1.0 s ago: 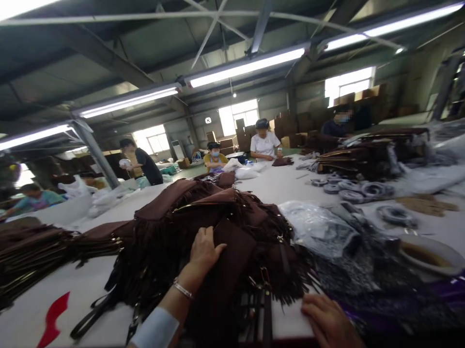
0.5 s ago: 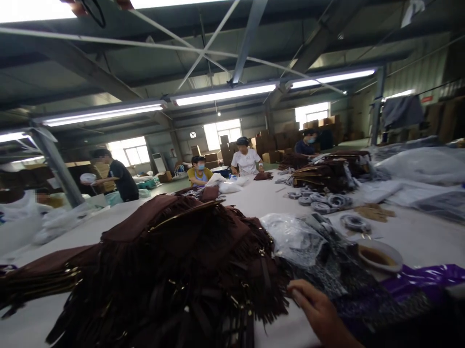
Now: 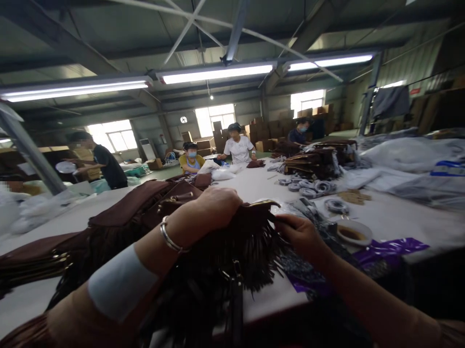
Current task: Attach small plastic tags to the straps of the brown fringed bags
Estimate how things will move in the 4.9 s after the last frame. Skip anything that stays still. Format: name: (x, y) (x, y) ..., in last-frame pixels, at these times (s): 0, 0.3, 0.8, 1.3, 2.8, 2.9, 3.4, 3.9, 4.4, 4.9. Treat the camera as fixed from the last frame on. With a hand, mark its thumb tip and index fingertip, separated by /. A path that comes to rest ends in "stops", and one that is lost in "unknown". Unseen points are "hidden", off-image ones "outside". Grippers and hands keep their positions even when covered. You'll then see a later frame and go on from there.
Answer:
brown fringed bag with wrist strap: (243, 224) (229, 225) (237, 197) (233, 217) (229, 220) (229, 220) (227, 221) (226, 221) (227, 227) (226, 227)
long clear plastic sleeve: hidden hidden hidden hidden hidden hidden (321, 255) (319, 242) (287, 299) (276, 294)
right hand: (275, 226)/(270, 222) (282, 231)/(278, 224) (257, 282)/(251, 277) (255, 265)/(250, 261) (344, 226)/(346, 227) (343, 229)/(346, 230) (322, 255)/(327, 264) (319, 248)/(320, 256) (269, 280)/(276, 290) (268, 277)/(267, 280)

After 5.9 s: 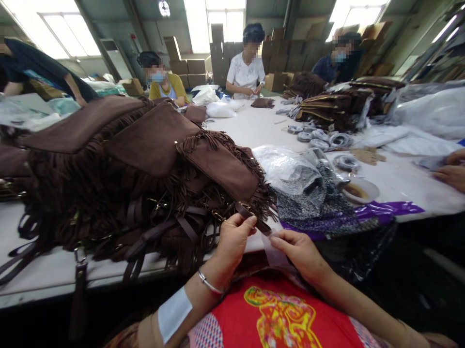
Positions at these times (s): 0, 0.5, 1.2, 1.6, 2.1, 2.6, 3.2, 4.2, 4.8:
brown fringed bag with wrist strap: (223, 170) (222, 170) (222, 170) (222, 170) (227, 173) (227, 175) (229, 177) stops
long clear plastic sleeve: (277, 255) (277, 257) (277, 257) (286, 266) (287, 256) (288, 258) (280, 256) (280, 257) (268, 260)
left hand: (257, 217)/(256, 216) (257, 224)/(257, 225) (269, 237)/(267, 236) (252, 210)/(257, 214) (265, 219)/(266, 219) (261, 217)/(259, 217) (262, 221)/(261, 225) (257, 219)/(255, 223) (267, 230)/(264, 230)
right hand: (272, 240)/(270, 245) (271, 244)/(267, 245) (267, 243)/(266, 243) (278, 248)/(275, 253) (264, 220)/(265, 231) (266, 219)/(268, 230) (259, 213)/(260, 220) (256, 212)/(261, 219) (263, 201)/(267, 210)

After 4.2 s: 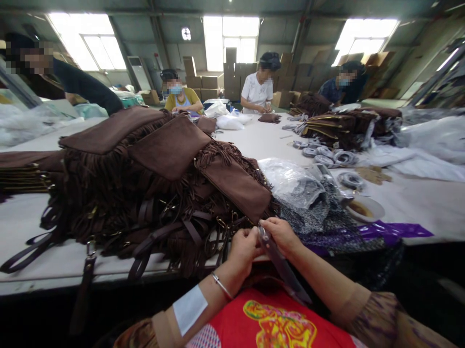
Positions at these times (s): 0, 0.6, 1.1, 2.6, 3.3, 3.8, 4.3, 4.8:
long clear plastic sleeve: (282, 268) (270, 269) (269, 269) (260, 240) (259, 237) stops
piece of clear tape: hidden hidden hidden hidden hidden hidden (352, 199) (325, 208)
left hand: (261, 228)/(259, 232) (271, 239)/(267, 240) (275, 242)/(273, 244) unknown
right hand: (260, 220)/(264, 229) (267, 210)/(271, 220) (261, 221)/(265, 231) (265, 242)/(262, 243) (322, 209)/(317, 206) unknown

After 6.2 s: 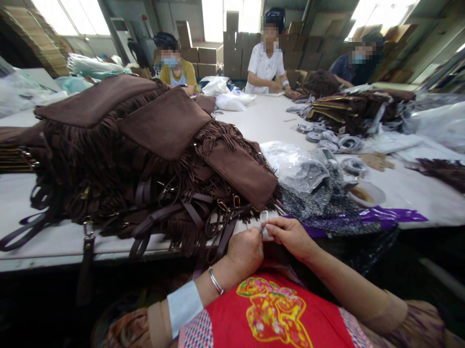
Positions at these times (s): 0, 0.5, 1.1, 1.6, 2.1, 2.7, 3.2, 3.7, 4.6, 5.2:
long clear plastic sleeve: (263, 226) (261, 229) (262, 231) (263, 228) (263, 229) (258, 236) (256, 249) (266, 243) (275, 217) (275, 217)
left hand: (259, 236)/(258, 240) (258, 238)/(259, 242) (259, 238)/(259, 240) (258, 236)/(258, 239) (259, 227)/(259, 240) (260, 226)/(261, 232) (259, 223)/(261, 235) (270, 227)/(272, 236) (268, 211)/(262, 218) (269, 212)/(256, 220)
right hand: (266, 227)/(261, 227) (261, 230)/(256, 215) (260, 226)/(259, 218) (265, 225)/(263, 215) (267, 230)/(272, 229) (262, 225)/(263, 232) (259, 217)/(257, 221) (271, 218)/(264, 226) (271, 228)/(267, 231) (272, 227)/(269, 231)

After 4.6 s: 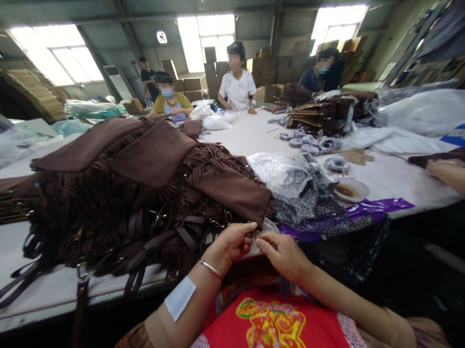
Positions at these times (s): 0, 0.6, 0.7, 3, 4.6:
right hand: (260, 241)/(259, 244) (263, 239)/(262, 244) (263, 238)/(263, 244) (261, 241)/(259, 248) (282, 177)/(280, 179)

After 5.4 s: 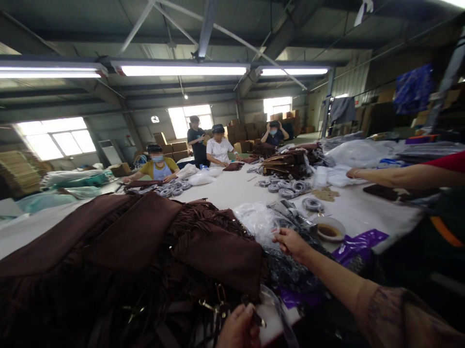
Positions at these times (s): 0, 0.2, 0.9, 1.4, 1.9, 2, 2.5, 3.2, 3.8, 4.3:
brown fringed bag with wrist strap: (222, 256) (221, 256) (220, 257) (219, 258) (222, 262) stops
small clear plastic sleeve: (275, 235) (268, 276) (254, 296) (264, 311) (273, 324) (272, 323) (272, 330) (275, 335) (271, 334) (270, 334)
right hand: (273, 233)/(273, 233) (266, 282)/(269, 286) (260, 314)/(261, 317) (258, 300)/(261, 314) (273, 326)/(288, 344) (272, 334)/outside (269, 336)/outside (272, 340)/outside (260, 316)/(274, 338) (253, 305)/(271, 326)

